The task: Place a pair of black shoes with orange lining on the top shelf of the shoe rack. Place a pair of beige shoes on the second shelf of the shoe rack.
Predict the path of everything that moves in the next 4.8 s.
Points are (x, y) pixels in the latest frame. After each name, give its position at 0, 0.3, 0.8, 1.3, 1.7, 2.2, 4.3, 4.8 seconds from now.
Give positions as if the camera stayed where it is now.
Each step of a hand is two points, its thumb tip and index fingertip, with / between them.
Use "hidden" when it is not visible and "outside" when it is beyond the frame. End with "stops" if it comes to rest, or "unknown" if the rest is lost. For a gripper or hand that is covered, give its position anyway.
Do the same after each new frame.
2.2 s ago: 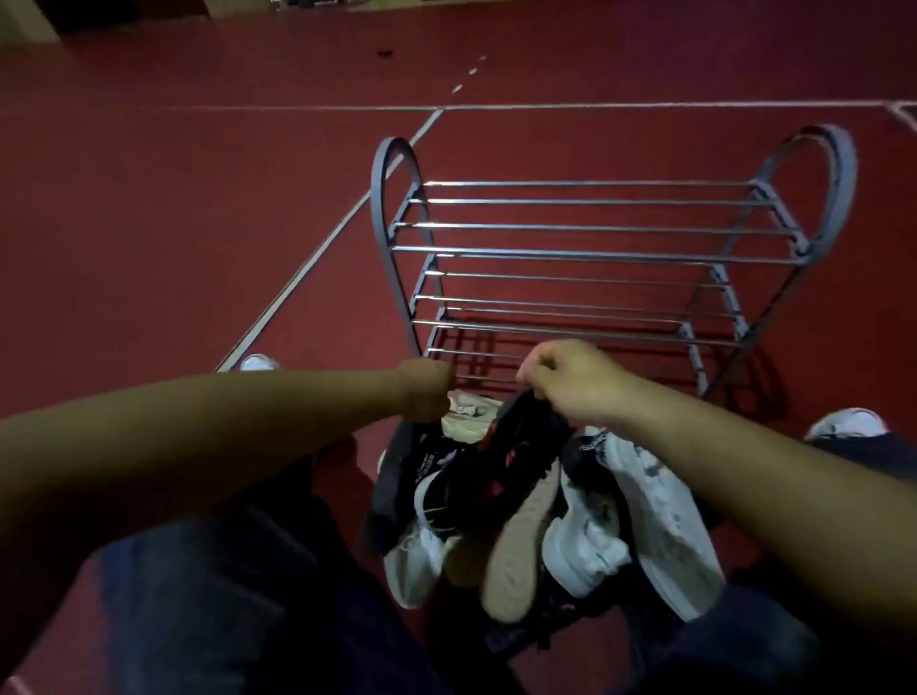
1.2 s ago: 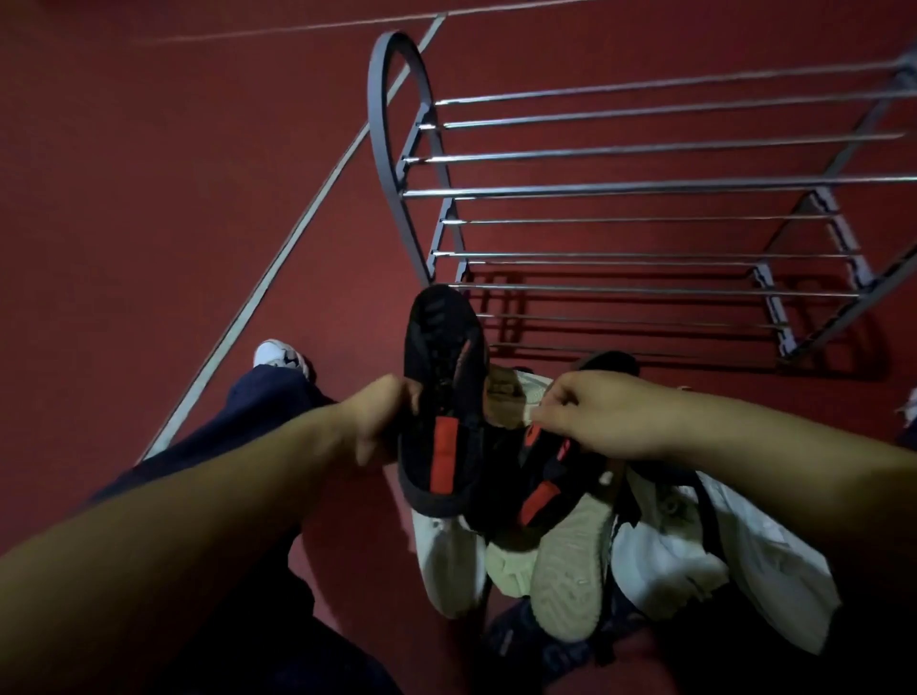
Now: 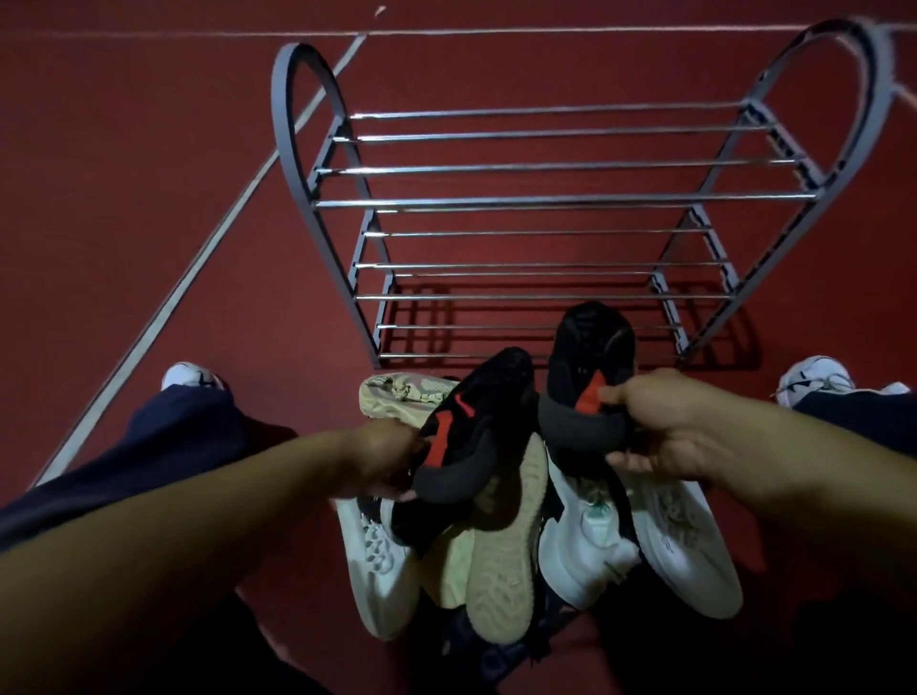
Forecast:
black shoe with orange heel strap: (587, 380) (561, 450) (546, 356) (551, 204) (506, 153) (462, 169) (481, 180) (481, 180)
black shoe with orange heel strap: (476, 426) (477, 444) (479, 367) (456, 239) (440, 180) (409, 180) (421, 182) (421, 182)
beige chunky sneaker: (404, 397) (404, 397) (404, 397) (404, 397) (404, 397) (404, 397) (600, 335) (564, 328)
left hand: (437, 451)/(438, 463) (468, 504)/(464, 491) (457, 381)/(458, 391) (425, 251)/(426, 265) (420, 208)/(429, 203) (375, 209)/(390, 197) (519, 461)/(527, 457) unknown
right hand: (596, 401)/(591, 404) (581, 469)/(570, 476) (570, 384)/(567, 396) (567, 265)/(551, 278) (532, 199)/(523, 201) (487, 205)/(489, 214) (677, 327)/(659, 290) (611, 301)/(611, 279)

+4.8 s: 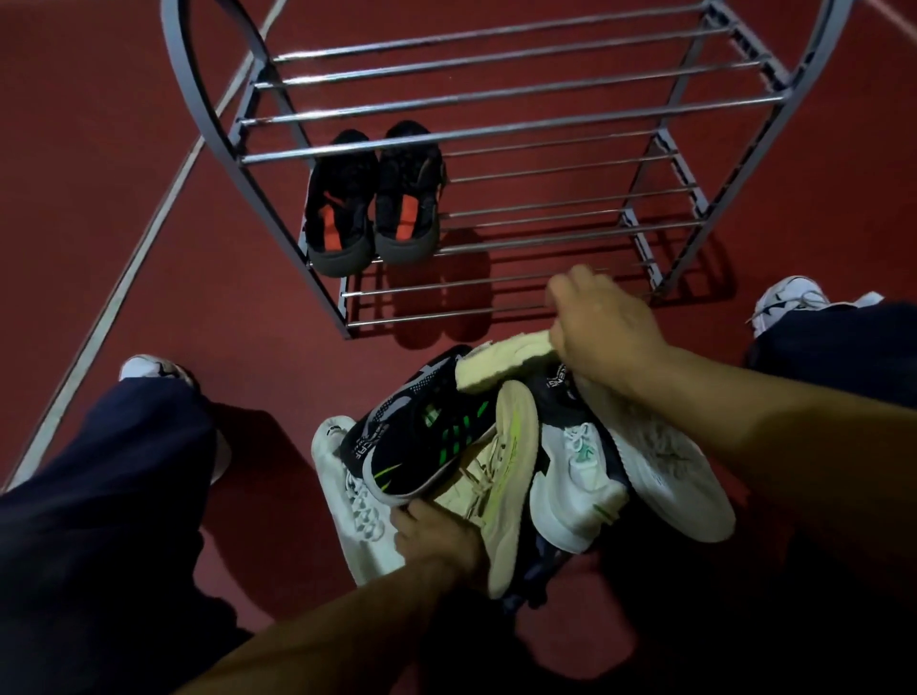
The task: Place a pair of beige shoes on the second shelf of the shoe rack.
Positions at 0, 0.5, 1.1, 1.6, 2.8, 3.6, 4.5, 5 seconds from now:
beige chunky sneaker: (509, 360) (465, 310) (465, 310) (465, 310) (465, 310) (461, 323) (448, 300) (434, 290)
beige chunky sneaker: hidden (485, 498) (515, 449) (377, 477) (332, 372) (345, 333) (375, 311) (362, 299)
cream knit sneaker with lime stripe: (507, 484) (538, 492) (537, 420) (526, 503) hidden hidden hidden hidden
right hand: (560, 319)/(559, 293) (536, 402)/(549, 386) (516, 350)/(522, 321) (481, 350)/(489, 348) (425, 401)/(417, 399) (472, 335)/(480, 342) (485, 299)/(488, 319) (453, 289)/(465, 278)

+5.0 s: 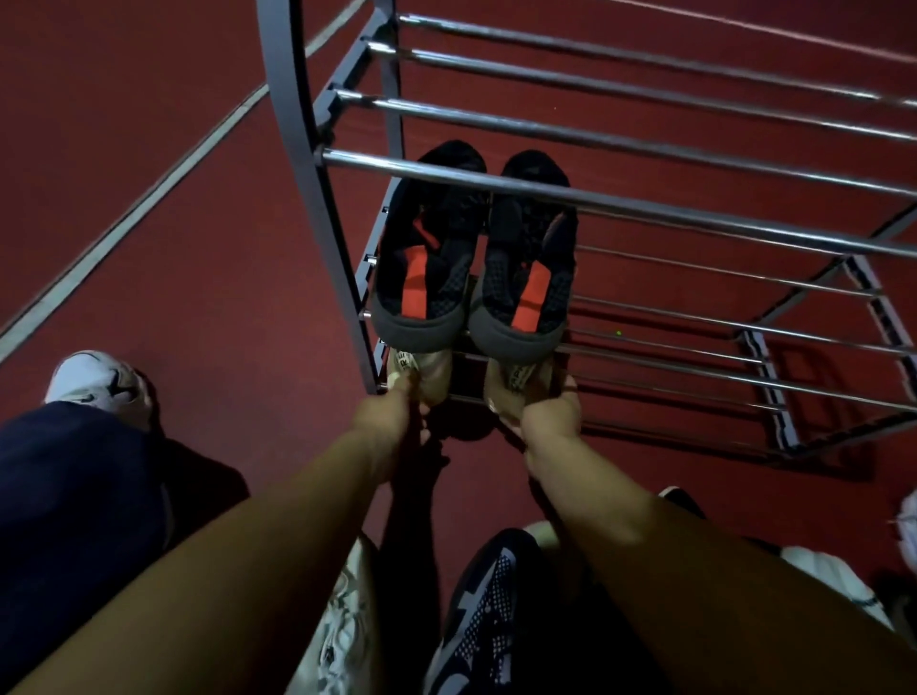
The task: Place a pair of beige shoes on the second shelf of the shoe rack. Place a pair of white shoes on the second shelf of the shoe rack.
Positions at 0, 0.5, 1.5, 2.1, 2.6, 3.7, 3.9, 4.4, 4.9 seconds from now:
beige chunky sneaker: (519, 387) (475, 378) (488, 380) stops
plain white sneaker: (340, 628) (340, 628) (382, 522) (489, 493) (517, 492) (397, 525) (400, 526) (375, 476) (379, 485)
plain white sneaker: (831, 580) (831, 580) (831, 580) (831, 580) (831, 580) (831, 580) (831, 580) (808, 645) (760, 593)
white sneaker with green stripes: hidden hidden hidden hidden outside (518, 629) (513, 654) stops
black and grey patterned sneaker: (487, 619) (487, 619) (472, 645) outside stops
left hand: (418, 372)/(429, 401) (398, 369)/(397, 413) (337, 592)/(324, 599) (480, 567)/(447, 502) (564, 663)/(565, 663) outside outside (354, 641)/(361, 624) (380, 643)/(380, 624)
right hand: (533, 380)/(547, 366) (493, 366)/(502, 365) (516, 580)/(529, 517) (583, 674)/(568, 658) outside outside/(607, 676) outside/(662, 691) (811, 683)/(859, 664) (796, 642)/(813, 626)

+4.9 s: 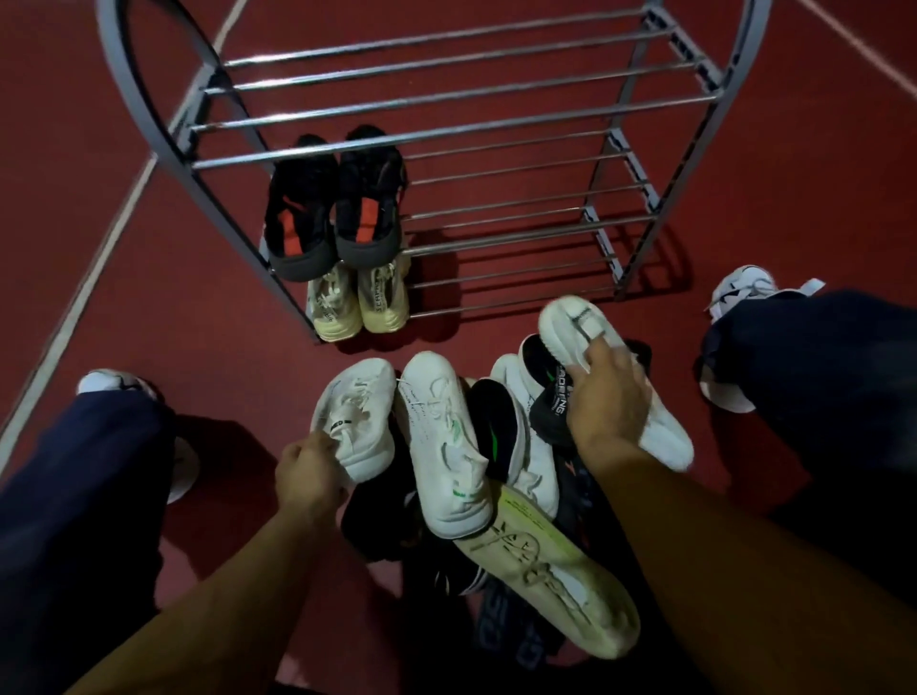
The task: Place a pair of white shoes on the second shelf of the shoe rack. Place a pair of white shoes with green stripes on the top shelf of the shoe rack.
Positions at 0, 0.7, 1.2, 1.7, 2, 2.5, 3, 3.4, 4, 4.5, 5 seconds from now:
plain white sneaker: (355, 417) (333, 441) (327, 411) (399, 303) (424, 239) (449, 224) (484, 214) (458, 227) (430, 259) stops
plain white sneaker: (616, 381) (431, 411) (425, 407) (504, 295) (506, 246) (500, 230) (511, 236) (501, 234) (483, 251) stops
white sneaker with green stripes: (446, 444) (446, 444) (446, 444) (446, 444) (446, 444) (446, 444) (446, 444) (446, 444) (446, 444) (446, 439) (430, 384)
left hand: (328, 437)/(333, 438) (362, 488)/(368, 489) (317, 420)/(326, 427) (400, 355)/(411, 361) (430, 314)/(428, 312) (446, 295)/(451, 323) (455, 315)/(460, 313) (448, 310)/(449, 316) (422, 345)/(418, 348) (369, 396)/(370, 394) (426, 406)/(437, 412)
right hand: (579, 370)/(588, 358) (469, 430)/(460, 434) (468, 423)/(465, 439) (543, 312)/(529, 320) (543, 274)/(534, 276) (519, 281)/(527, 263) (519, 286)/(525, 278) (519, 292)/(520, 277) (487, 325)/(499, 337) (475, 435)/(461, 413) (453, 381)/(456, 367)

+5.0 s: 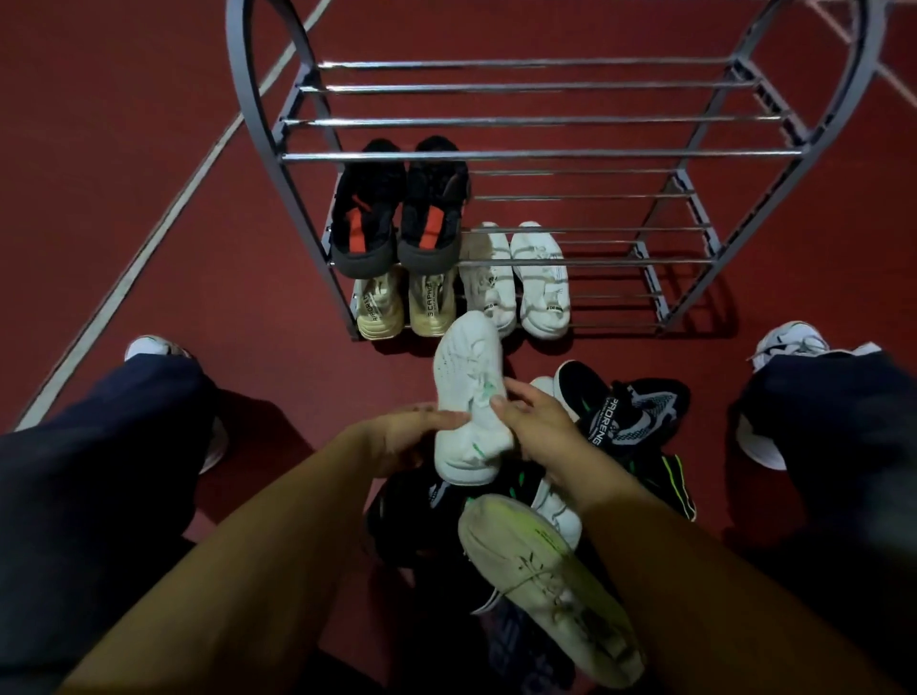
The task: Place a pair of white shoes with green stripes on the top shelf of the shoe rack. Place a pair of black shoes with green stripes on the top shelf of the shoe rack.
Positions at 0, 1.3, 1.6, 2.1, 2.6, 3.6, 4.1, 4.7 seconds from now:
white sneaker with green stripes: (471, 397) (435, 413) (435, 411) (456, 393) (481, 378) (504, 215) stops
white sneaker with green stripes: (555, 494) (541, 439) (541, 445) (552, 428) (581, 361) (572, 205) stops
left hand: (464, 418)/(472, 425) (426, 424)/(429, 449) (425, 421)/(425, 447) (454, 422)/(463, 433) (451, 442)/(472, 394) (499, 244)/(501, 263) (485, 249)/(508, 291) (538, 537)/(526, 503)
right hand: (495, 397)/(497, 384) (533, 510)/(542, 537) (534, 496)/(536, 501) (559, 448)/(550, 449) (591, 419)/(581, 413) (602, 236)/(589, 227) (595, 242)/(609, 243) (577, 466)/(614, 418)

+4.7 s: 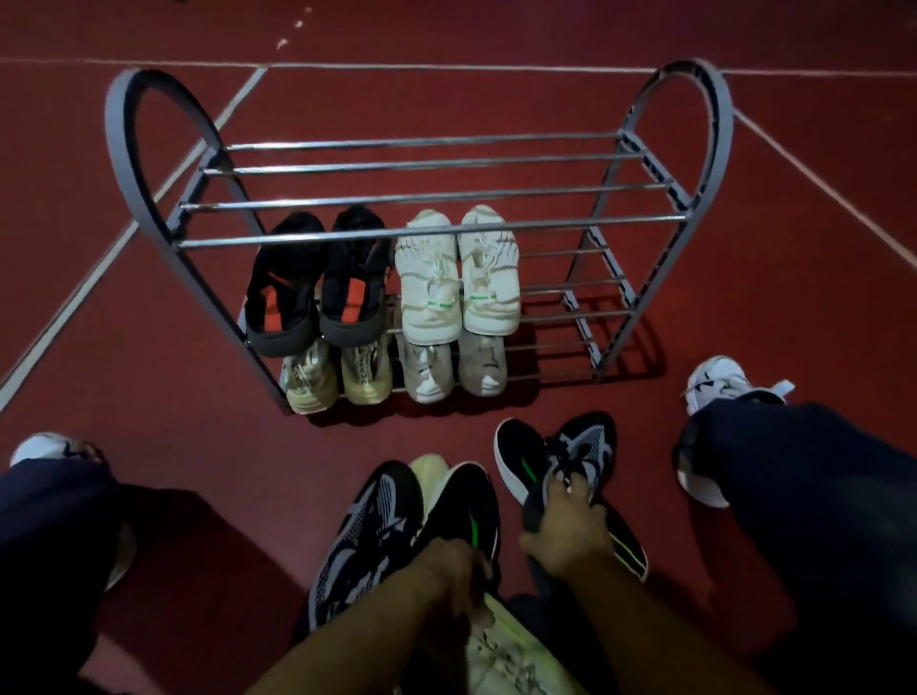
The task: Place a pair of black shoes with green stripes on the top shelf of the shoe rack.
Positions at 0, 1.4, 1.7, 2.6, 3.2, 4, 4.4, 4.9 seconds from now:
black sneaker with green stripes: (461, 523) (453, 541) (440, 528) (493, 490) (550, 525) (560, 465) (578, 482) (542, 396)
black sneaker with green stripes: (533, 466) (557, 490) (530, 492) (502, 497) (484, 501) (489, 465) (502, 469) (435, 386)
black and grey patterned sneaker: (576, 470) (285, 495) stops
left hand: (490, 620)/(478, 579) (453, 538)/(426, 510) (414, 529)/(407, 532) (458, 448)/(477, 459) (459, 552)/(442, 553) (467, 519)/(466, 524) (467, 540)/(477, 533) (380, 505)/(404, 464)
right hand: (524, 533)/(557, 474) (567, 527)/(575, 506) (526, 474)/(538, 478) (487, 501)/(490, 499) (540, 529)/(556, 540) (585, 511)/(575, 497) (600, 543)/(587, 529) (570, 511)/(554, 498)

